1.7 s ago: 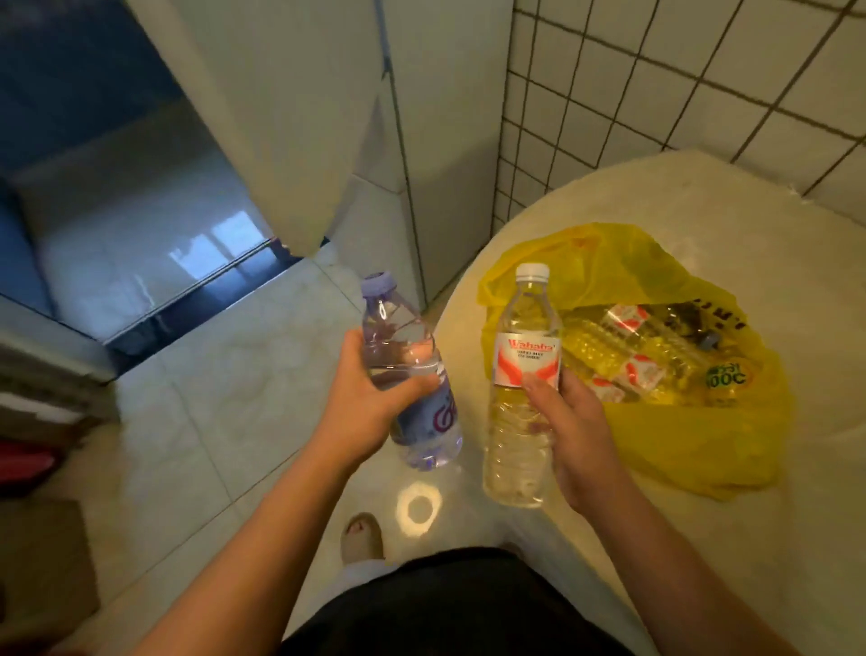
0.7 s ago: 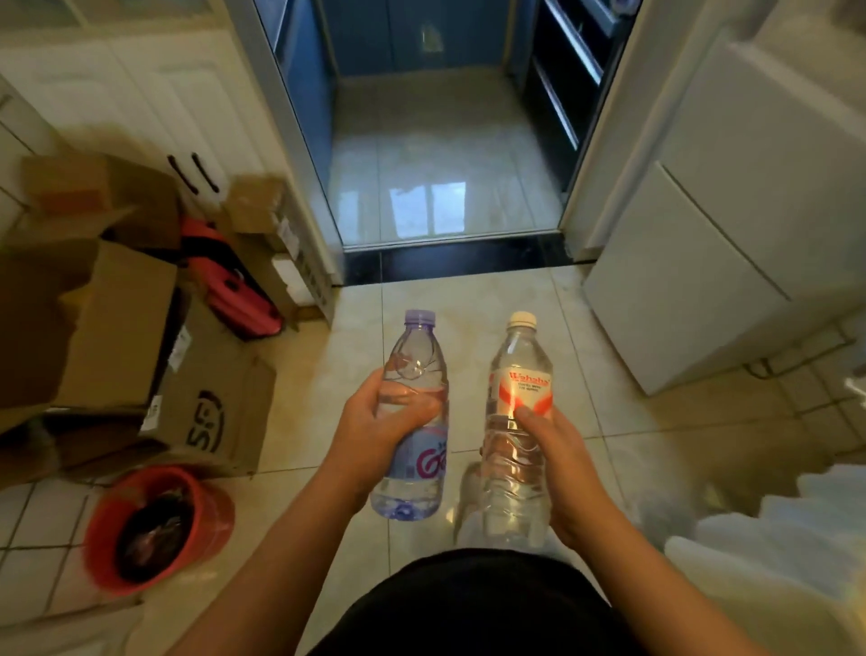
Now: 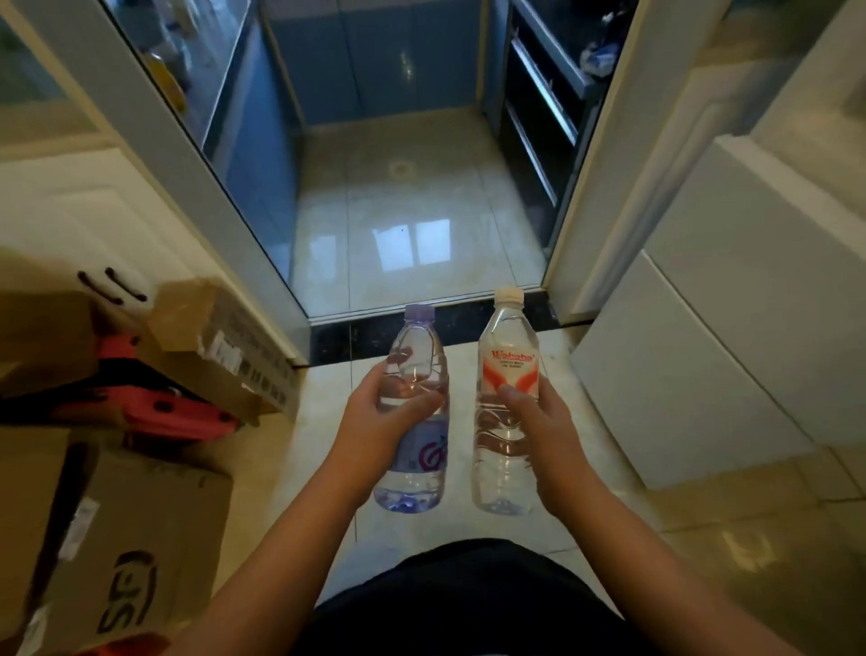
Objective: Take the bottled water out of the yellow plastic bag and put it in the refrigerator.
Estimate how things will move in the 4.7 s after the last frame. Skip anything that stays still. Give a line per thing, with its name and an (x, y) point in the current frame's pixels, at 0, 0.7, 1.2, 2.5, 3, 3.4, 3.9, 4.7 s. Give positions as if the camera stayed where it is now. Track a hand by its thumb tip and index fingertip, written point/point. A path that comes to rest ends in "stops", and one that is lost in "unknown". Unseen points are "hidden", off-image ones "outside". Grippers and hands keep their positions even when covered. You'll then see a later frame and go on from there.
purple-capped Ganten water bottle: (413, 413) (684, 171) outside outside outside outside outside outside
white-capped red-label water bottle: (506, 403) (769, 189) outside outside outside outside outside outside
left hand: (435, 390)/(419, 366) (701, 185)/(707, 171) outside outside outside outside outside (800, 175)/(826, 160)
right hand: (500, 385)/(498, 371) (749, 213)/(779, 198) outside outside outside outside outside (861, 216)/outside

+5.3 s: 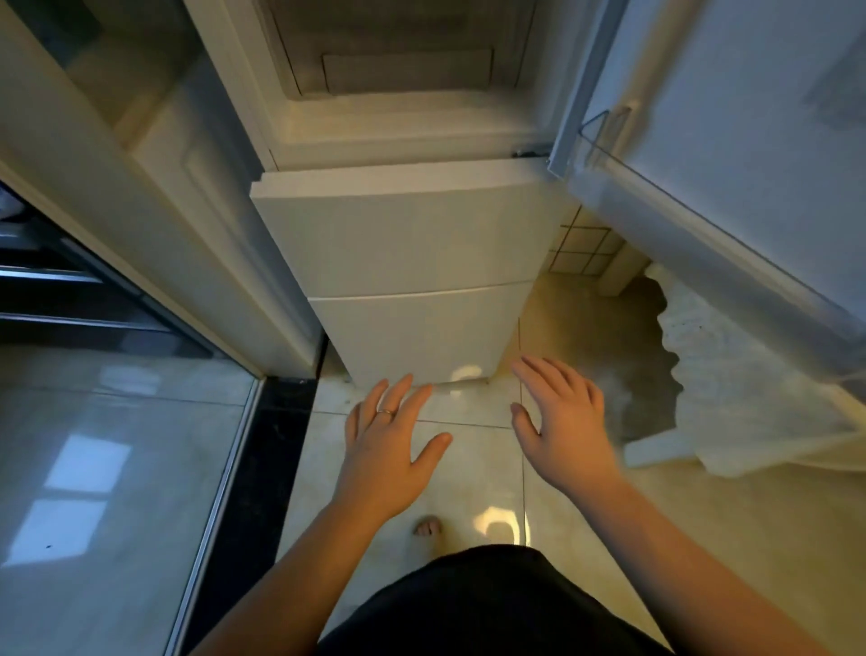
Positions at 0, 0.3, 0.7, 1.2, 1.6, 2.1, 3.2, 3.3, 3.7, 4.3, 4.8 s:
left hand: (446, 432)/(428, 382) (568, 517)/(536, 457) outside/(749, 572) outside outside outside outside outside outside outside outside
right hand: (517, 407)/(513, 363) (631, 498)/(623, 447) (854, 642)/(834, 575) outside outside outside outside outside outside outside outside

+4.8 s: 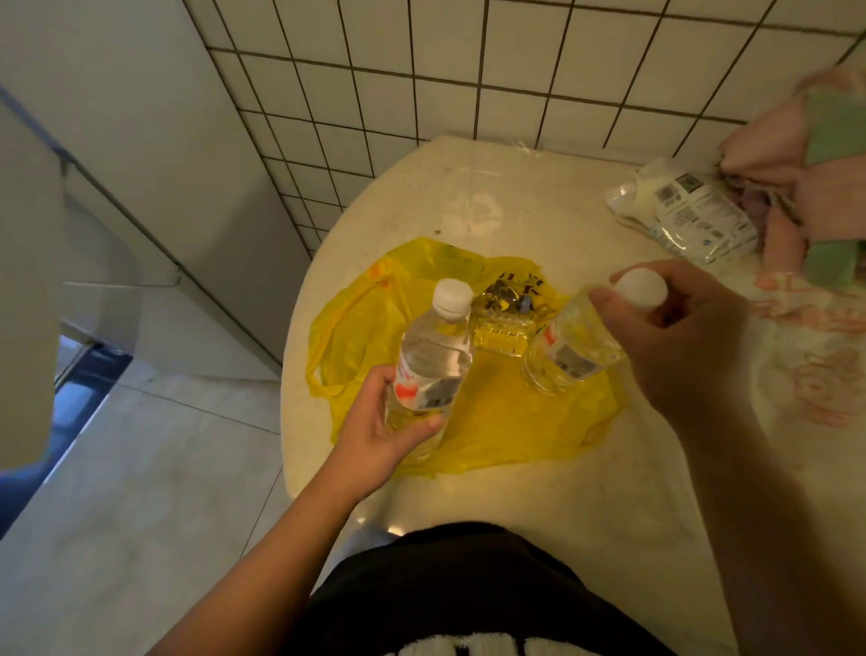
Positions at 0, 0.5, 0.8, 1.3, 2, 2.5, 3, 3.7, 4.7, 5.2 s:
white-capped red-label water bottle: (430, 372) (250, 516) outside outside outside outside outside outside outside outside
white-capped red-label water bottle: (585, 338) (276, 586) outside outside outside outside outside outside outside outside
left hand: (441, 420)/(416, 381) (285, 567)/(269, 483) outside outside outside outside outside outside outside outside
right hand: (593, 288)/(614, 284) (313, 506)/(363, 470) outside outside outside outside outside outside outside outside

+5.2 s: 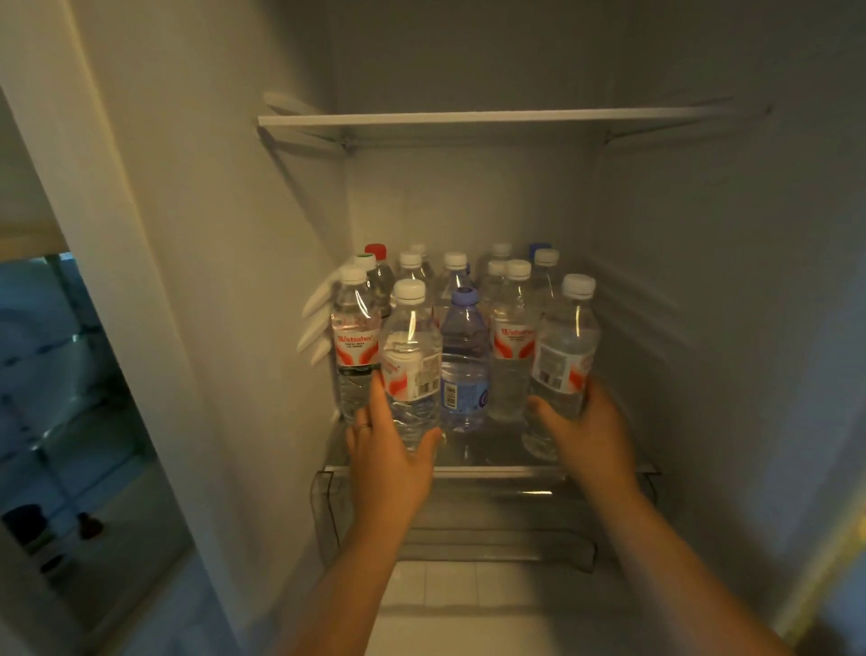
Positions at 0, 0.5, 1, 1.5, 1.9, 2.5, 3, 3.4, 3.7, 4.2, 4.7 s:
white-capped red-label water bottle: (410, 368) (366, 367) (342, 373) (342, 372) (340, 377) (340, 377) hidden hidden hidden hidden hidden
white-capped red-label water bottle: (562, 368) (560, 341) (558, 341) (561, 342) (564, 346) (564, 346) hidden hidden hidden hidden hidden
left hand: (440, 428)/(376, 370) (395, 433)/(347, 394) (362, 442)/(355, 439) (371, 446)/(360, 460) (396, 550)/(375, 501) outside unknown
right hand: (528, 401)/(553, 376) (534, 389)/(546, 367) (537, 392)/(550, 371) (534, 394)/(549, 371) (503, 502)/(523, 434) outside unknown

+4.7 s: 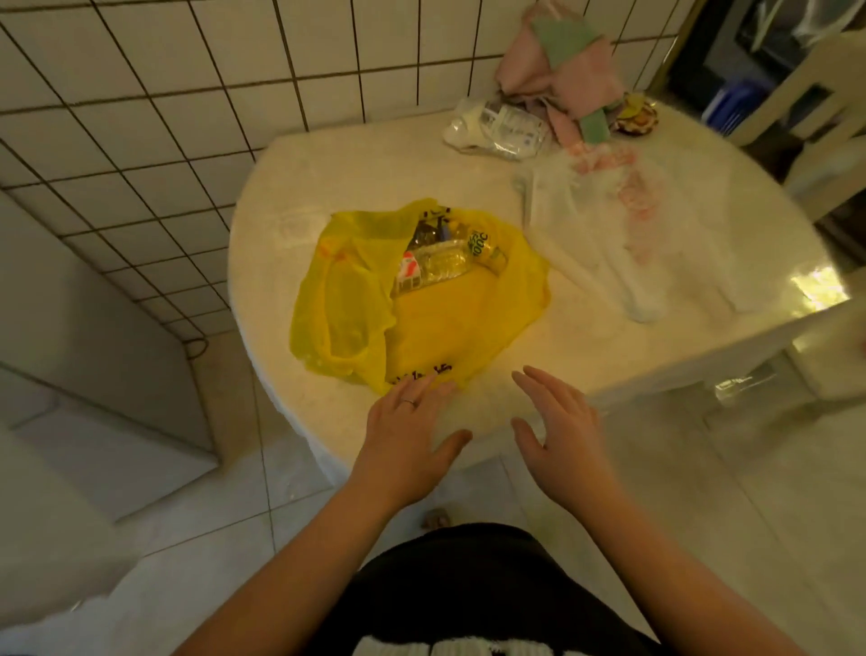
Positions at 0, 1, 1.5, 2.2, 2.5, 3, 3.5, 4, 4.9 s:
white-capped red-label water bottle: hidden hidden (316, 228) (316, 228) (324, 232) (319, 255) (312, 267) (323, 269) (409, 338)
purple-capped Ganten water bottle: hidden (368, 304) (368, 304) (368, 304) (368, 304) (357, 298) (354, 305) (377, 309) (473, 287)
yellow plastic bag: (419, 298) (425, 283) (414, 279) (407, 283) (414, 291) stops
left hand: (467, 428)/(451, 380) (369, 320)/(347, 288) (269, 293)/(272, 288) (275, 296)/(251, 279) (348, 286)/(314, 262) (344, 315)/(296, 311) (339, 322)/(297, 321) (327, 325)/(337, 342) (450, 370)/(395, 371)
right hand: (515, 422)/(515, 375) (399, 271)/(377, 242) (362, 267)/(349, 235) (361, 247)/(345, 225) (375, 293)/(362, 264) (342, 274)/(360, 277) (337, 274)/(354, 277) (381, 279)/(396, 276) (457, 260)/(463, 251)

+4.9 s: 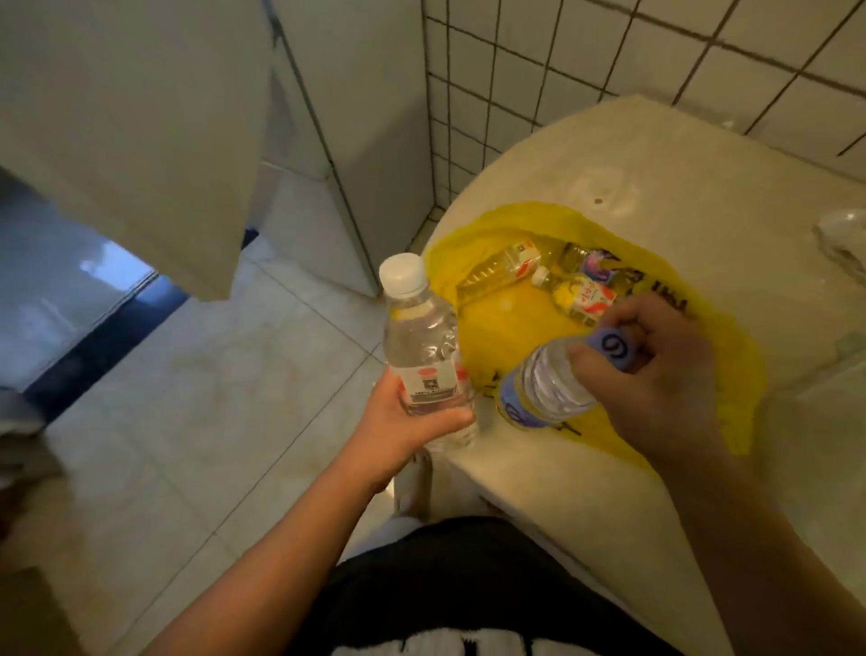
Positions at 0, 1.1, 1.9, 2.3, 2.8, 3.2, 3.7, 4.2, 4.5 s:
white-capped red-label water bottle: (426, 358) outside outside outside outside outside outside outside outside
purple-capped Ganten water bottle: (555, 383) outside outside outside outside outside outside outside outside
left hand: (470, 418)/(450, 368) outside outside outside outside outside outside outside outside
right hand: (571, 344)/(598, 343) outside outside outside outside outside outside outside outside

